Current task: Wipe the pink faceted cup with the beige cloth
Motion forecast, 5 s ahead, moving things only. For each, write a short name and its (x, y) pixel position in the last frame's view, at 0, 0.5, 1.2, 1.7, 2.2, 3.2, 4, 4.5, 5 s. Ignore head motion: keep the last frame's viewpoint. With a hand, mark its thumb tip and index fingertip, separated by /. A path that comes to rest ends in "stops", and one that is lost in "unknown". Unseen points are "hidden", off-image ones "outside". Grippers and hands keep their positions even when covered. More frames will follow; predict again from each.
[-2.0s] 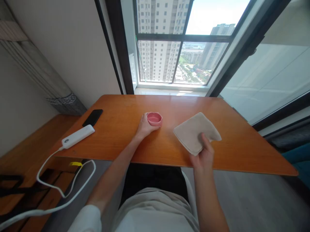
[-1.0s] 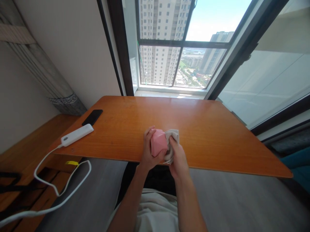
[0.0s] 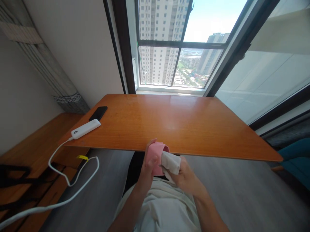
pink faceted cup: (157, 158) (159, 161) (162, 157) (163, 159) (160, 157) (158, 157) (166, 160) (163, 150) (160, 110)
beige cloth: (170, 164) (175, 163) (179, 162) (180, 163) (175, 168) (172, 170) (182, 160) (178, 162) (170, 109)
left hand: (155, 155)/(155, 142) (166, 176)/(156, 147) (168, 168)/(160, 141) (167, 166)/(160, 142) (161, 159)/(158, 140) (158, 157)/(156, 141) (170, 174)/(157, 142) (160, 148)/(159, 133) (158, 105)/(161, 103)
right hand: (161, 170)/(164, 174) (167, 156)/(163, 150) (167, 162)/(167, 155) (167, 166)/(169, 162) (164, 171)/(170, 174) (165, 165)/(160, 169) (169, 159)/(167, 152) (169, 156)/(164, 160) (164, 112)/(167, 116)

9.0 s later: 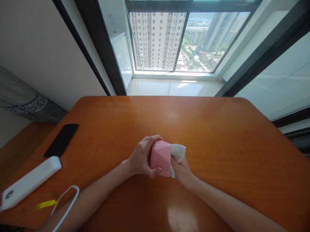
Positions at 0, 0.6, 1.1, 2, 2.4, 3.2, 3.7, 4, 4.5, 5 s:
pink faceted cup: (161, 158) (165, 153) (168, 153) (167, 155) (166, 157) (168, 155) (170, 155) (163, 161) (171, 157) (163, 159)
beige cloth: (177, 153) (180, 148) (180, 147) (181, 148) (180, 149) (182, 148) (184, 148) (182, 158) (185, 149) (182, 157)
left hand: (164, 174)/(162, 141) (166, 185)/(166, 141) (164, 167)/(171, 146) (166, 184)/(166, 140) (167, 176)/(167, 140) (165, 188)/(167, 143) (168, 177)/(168, 146) (164, 187)/(163, 144) (167, 177)/(168, 148) (165, 183)/(164, 141)
right hand: (165, 152)/(162, 156) (169, 145)/(167, 147) (170, 143)/(169, 144) (170, 146)/(167, 147) (170, 147)/(167, 148) (172, 146)/(168, 148) (173, 147)/(168, 147) (168, 158)/(164, 154) (174, 148)/(171, 147) (170, 156)/(166, 153)

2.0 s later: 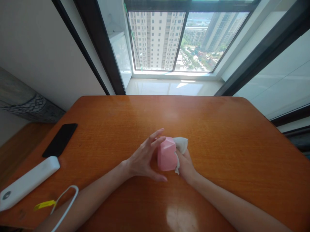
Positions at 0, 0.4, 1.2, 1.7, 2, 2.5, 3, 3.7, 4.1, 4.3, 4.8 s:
pink faceted cup: (167, 153) (166, 155) (168, 154) (170, 154) (163, 160) (170, 155) (163, 158) (170, 154) (163, 162) (164, 158) (168, 158)
beige cloth: (181, 146) (180, 147) (182, 147) (184, 147) (182, 157) (184, 148) (182, 156) (184, 147) (182, 160) (182, 153) (182, 150)
left hand: (166, 182)/(166, 138) (167, 175)/(167, 139) (165, 187)/(166, 141) (168, 175)/(168, 144) (164, 186)/(163, 142) (167, 176)/(168, 147) (164, 182)/(164, 140) (168, 169)/(171, 150) (164, 189)/(165, 143) (165, 186)/(165, 139) (166, 180)/(165, 140)
right hand: (170, 145)/(167, 146) (170, 146)/(166, 147) (172, 145)/(168, 146) (173, 146)/(168, 145) (168, 156)/(164, 153) (174, 146)/(170, 146) (170, 155)/(166, 152) (172, 146)/(171, 146) (169, 159)/(165, 155) (171, 152)/(168, 149) (171, 150)/(167, 149)

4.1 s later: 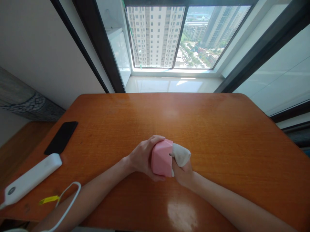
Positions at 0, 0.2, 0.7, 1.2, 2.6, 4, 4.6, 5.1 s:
pink faceted cup: (162, 157) (164, 154) (168, 153) (169, 152) (161, 154) (169, 151) (164, 150) (170, 148)
beige cloth: (181, 155) (181, 149) (182, 145) (184, 146) (179, 155) (183, 144) (183, 150) (182, 143)
left hand: (164, 183)/(164, 139) (165, 181)/(164, 135) (166, 175)/(165, 136) (165, 176)/(165, 137) (162, 184)/(164, 132) (166, 168)/(167, 139) (164, 177)/(162, 128) (166, 162)/(168, 137)
right hand: (168, 155)/(164, 151) (170, 148)/(167, 145) (170, 146)/(166, 145) (173, 145)/(169, 143) (164, 156)/(162, 154) (173, 142)/(169, 141) (168, 148)/(168, 145) (171, 140)/(169, 137)

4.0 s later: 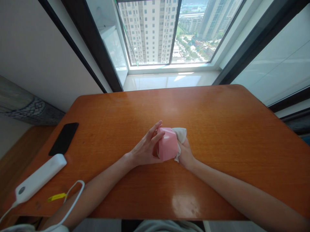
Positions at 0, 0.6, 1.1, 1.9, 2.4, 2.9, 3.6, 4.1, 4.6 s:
pink faceted cup: (168, 144) (163, 144) (168, 141) (164, 144) (167, 140) (166, 144) (165, 147) (163, 146) (161, 147)
beige cloth: (180, 137) (181, 142) (180, 136) (183, 145) (183, 138) (180, 139) (179, 139) (179, 140) (178, 142)
left hand: (166, 161)/(164, 132) (164, 169)/(160, 123) (165, 155)/(165, 130) (164, 172)/(161, 125) (163, 151)/(167, 138) (164, 159)/(166, 137) (166, 169)/(164, 131) (165, 167)/(164, 130) (163, 161)/(163, 133)
right hand: (170, 135)/(167, 135) (167, 142)/(166, 139) (168, 133)/(167, 131) (165, 145)/(167, 139) (166, 138)/(170, 136) (165, 141)/(167, 137) (162, 146)/(165, 139) stops

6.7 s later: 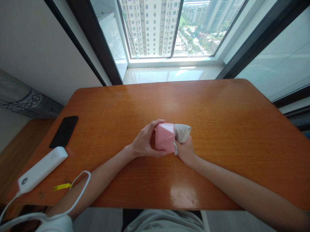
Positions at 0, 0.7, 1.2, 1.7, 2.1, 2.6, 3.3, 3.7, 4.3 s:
pink faceted cup: (165, 138) (168, 137) (167, 140) (167, 137) (169, 136) (168, 138) (170, 137) (171, 135) (169, 137)
left hand: (167, 157)/(164, 121) (168, 152)/(167, 130) (168, 162)/(165, 122) (168, 163)/(164, 118) (167, 153)/(166, 123) (168, 159)/(165, 120) (169, 157)/(164, 122) (166, 148)/(169, 127) (169, 159)/(164, 120)
right hand: (166, 137)/(167, 132) (168, 133)/(172, 133) (165, 139)/(169, 134) (167, 135)/(171, 132) (169, 132)/(172, 130) (167, 135)/(171, 134) (170, 130)/(172, 130) (173, 127)/(172, 128) (168, 132)/(170, 132)

